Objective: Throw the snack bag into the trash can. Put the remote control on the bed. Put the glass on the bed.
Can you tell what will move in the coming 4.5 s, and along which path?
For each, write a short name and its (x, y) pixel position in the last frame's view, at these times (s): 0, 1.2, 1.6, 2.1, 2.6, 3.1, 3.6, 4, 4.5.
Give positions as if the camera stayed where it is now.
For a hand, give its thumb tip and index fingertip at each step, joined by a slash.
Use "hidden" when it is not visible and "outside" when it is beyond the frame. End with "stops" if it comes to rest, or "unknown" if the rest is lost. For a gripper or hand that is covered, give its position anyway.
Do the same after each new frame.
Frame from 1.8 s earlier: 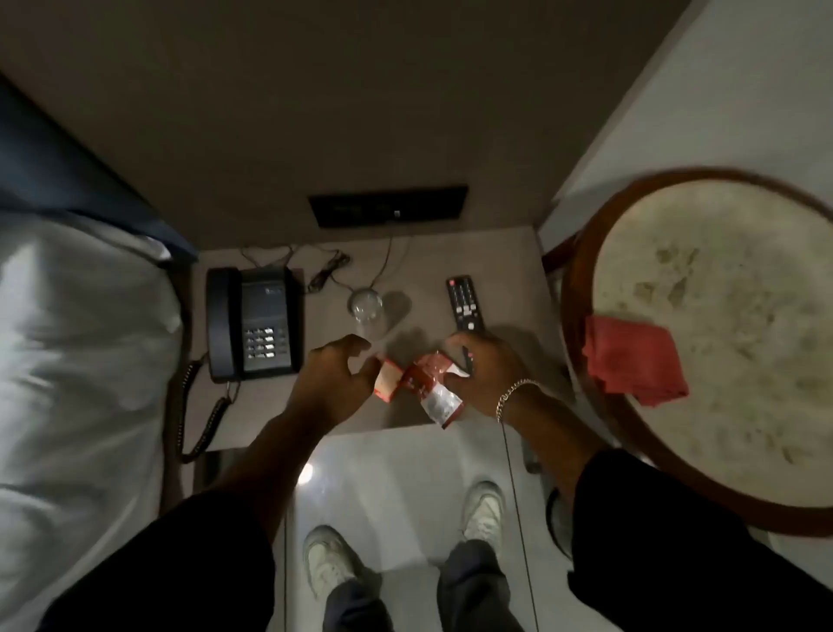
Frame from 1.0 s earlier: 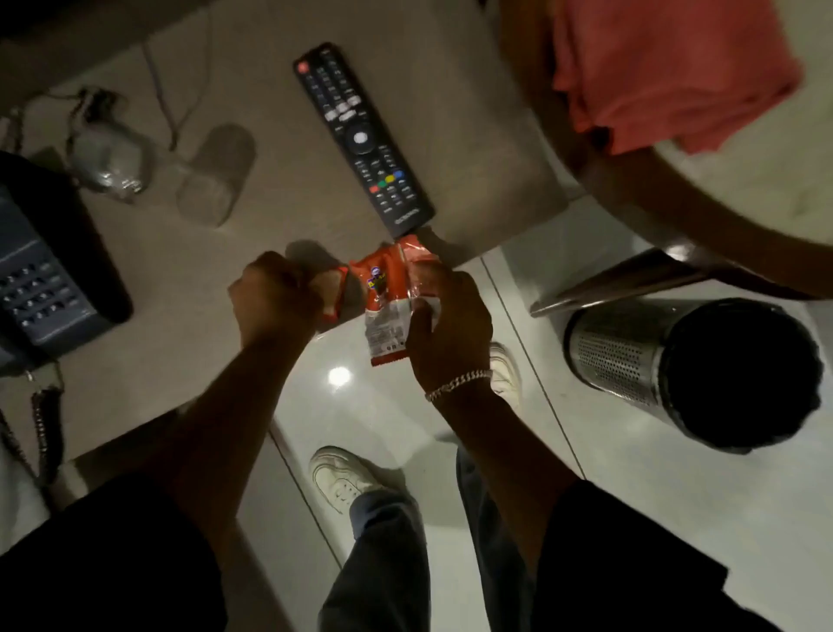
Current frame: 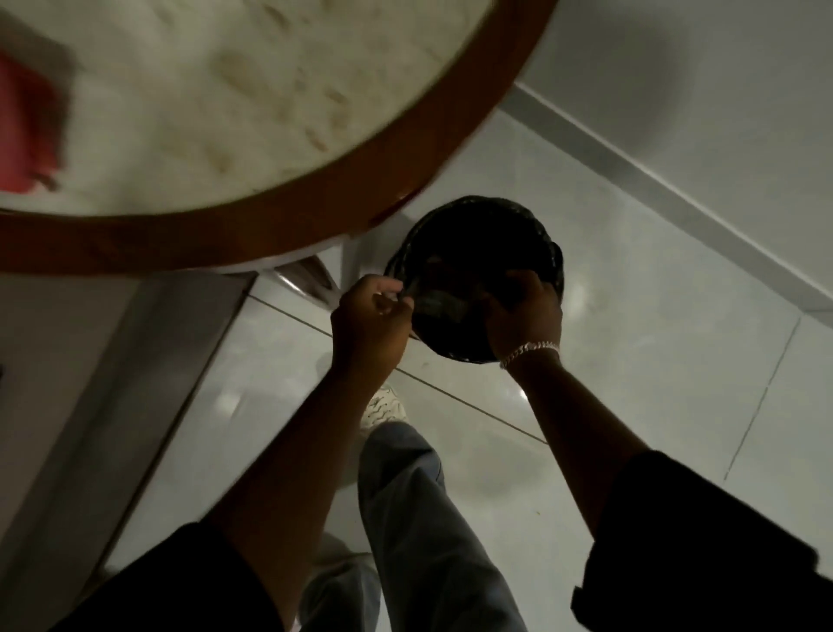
left hand: (405, 302)/(403, 286) outside unknown
right hand: (486, 296)/(504, 277) outside unknown

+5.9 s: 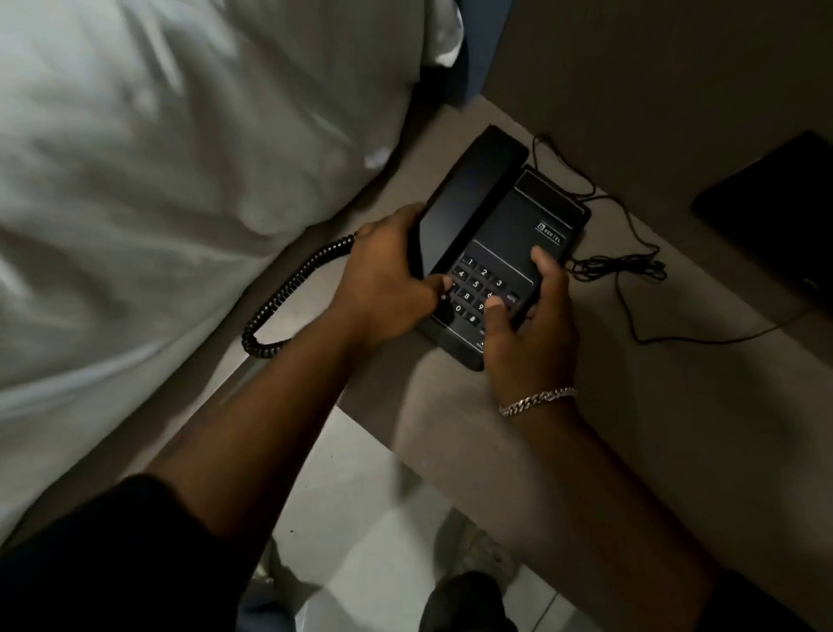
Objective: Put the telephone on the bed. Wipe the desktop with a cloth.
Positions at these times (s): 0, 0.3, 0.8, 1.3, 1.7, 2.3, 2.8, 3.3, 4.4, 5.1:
black corded telephone: (492, 248) (400, 234) hidden hidden hidden hidden hidden hidden hidden hidden
red cloth: hidden hidden hidden hidden hidden outside outside (752, 415) (749, 598) (742, 579)
left hand: (459, 283)/(432, 210) (383, 267)/(343, 150) unknown
right hand: (490, 298)/(531, 244) (452, 296)/(459, 229) outside outside (465, 348)/(477, 301) outside outside (722, 410)/(758, 379) (719, 571)/(756, 531) (682, 549)/(752, 533)

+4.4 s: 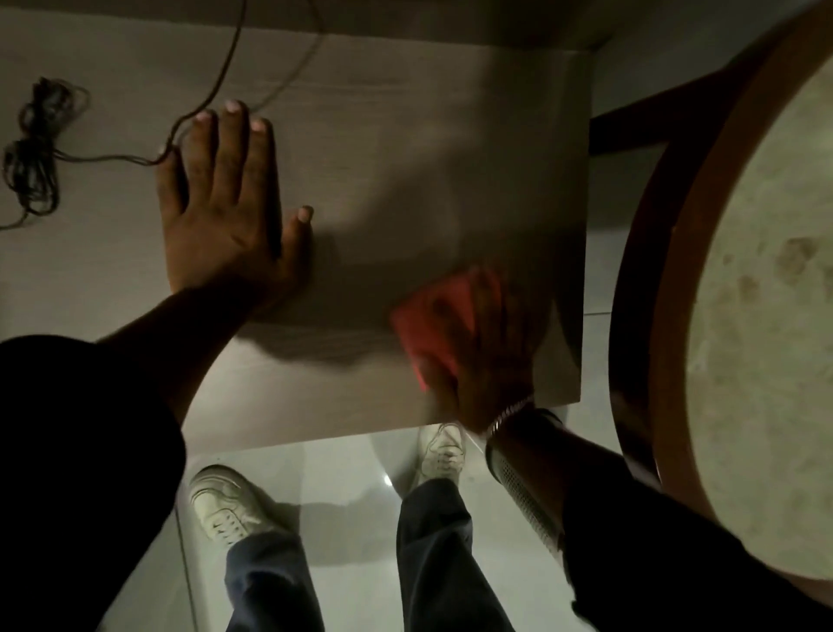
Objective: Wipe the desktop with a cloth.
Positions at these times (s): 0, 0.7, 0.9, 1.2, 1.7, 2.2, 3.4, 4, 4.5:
red cloth: (452, 326) (426, 321) (385, 152) (352, 208) (241, 222) outside outside outside outside
left hand: (301, 208)/(249, 118) (301, 201)/(246, 119) (286, 198)/(244, 117) (228, 195)/(184, 103) (90, 240)/(33, 157) outside outside outside outside
right hand: (421, 325)/(441, 265) (380, 335)/(420, 279) (349, 165)/(382, 112) (313, 265)/(340, 201) (242, 249)/(252, 187) outside (68, 175)/(16, 80) (72, 172)/(19, 78) (58, 168)/(17, 79)

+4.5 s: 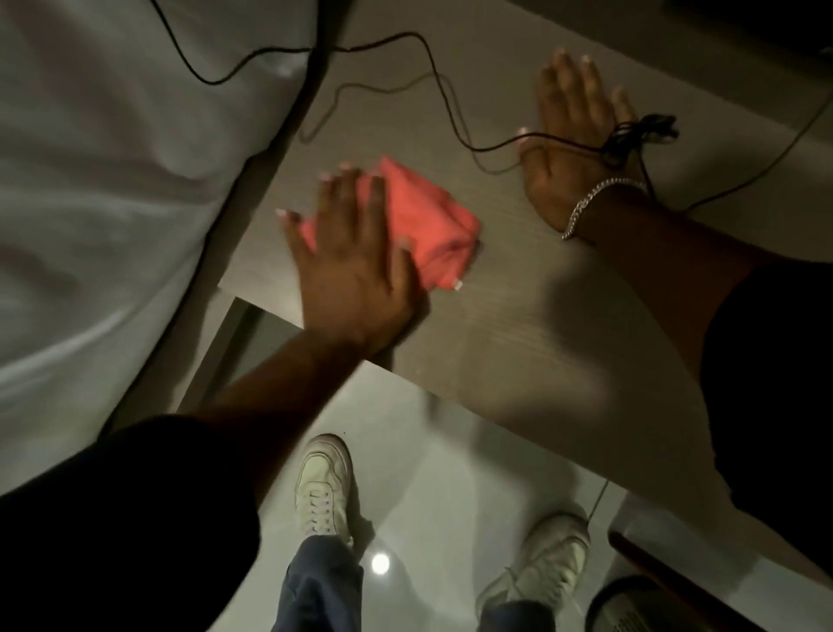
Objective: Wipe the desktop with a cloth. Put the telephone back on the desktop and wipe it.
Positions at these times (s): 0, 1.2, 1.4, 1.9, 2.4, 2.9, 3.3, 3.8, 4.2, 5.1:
black corded telephone: hidden outside outside outside outside (400, 192) (429, 152) (432, 119) stops
red cloth: (397, 228) (461, 348) (461, 348) (461, 348) (461, 348) (461, 348) (461, 348) (521, 120) (417, 125) (400, 93)
left hand: (408, 242)/(373, 185) (281, 317)/(287, 252) outside outside outside (331, 200)/(317, 117) (373, 211)/(335, 126) (383, 224)/(317, 135) (379, 224)/(319, 154) (375, 217)/(319, 148)
right hand: (530, 134)/(549, 68) (451, 273)/(471, 259) outside outside outside/(59, 51) (422, 241)/(442, 226) (426, 271)/(481, 230) (522, 174)/(555, 110) (439, 200)/(437, 126) (434, 105)/(437, 32)

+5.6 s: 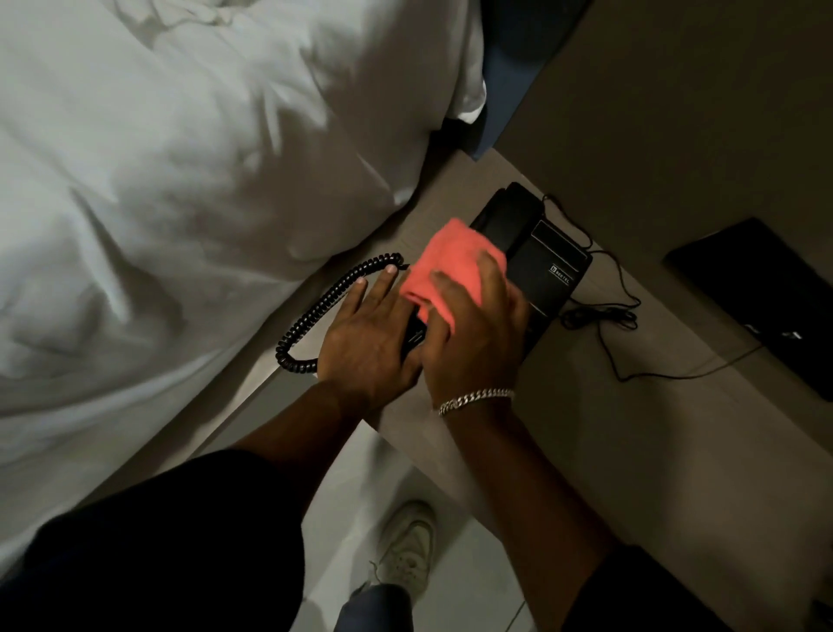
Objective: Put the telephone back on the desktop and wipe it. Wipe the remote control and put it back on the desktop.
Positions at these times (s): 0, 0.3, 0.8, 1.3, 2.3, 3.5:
black remote control: outside outside outside outside (775, 561) (774, 582)
red cloth: (453, 274) (413, 323) hidden hidden outside outside
left hand: (437, 329)/(412, 282) (418, 364)/(395, 306) outside outside outside/(736, 591) (683, 563)/(685, 560)
right hand: (437, 312)/(436, 278) (417, 368)/(409, 339) outside outside outside/(700, 576) outside

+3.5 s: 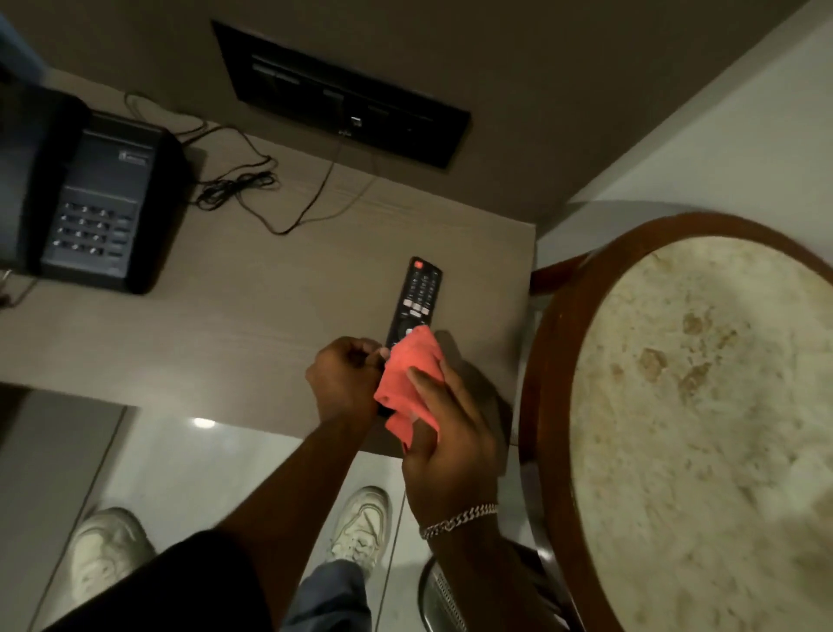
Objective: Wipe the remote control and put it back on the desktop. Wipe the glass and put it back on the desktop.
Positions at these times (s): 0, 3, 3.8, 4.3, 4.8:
black remote control: (409, 328) (301, 373) stops
clear drinking glass: hidden hidden (236, 244) (255, 258) (255, 258)
red cloth: (414, 384) hidden (347, 286) (327, 285) (486, 334)

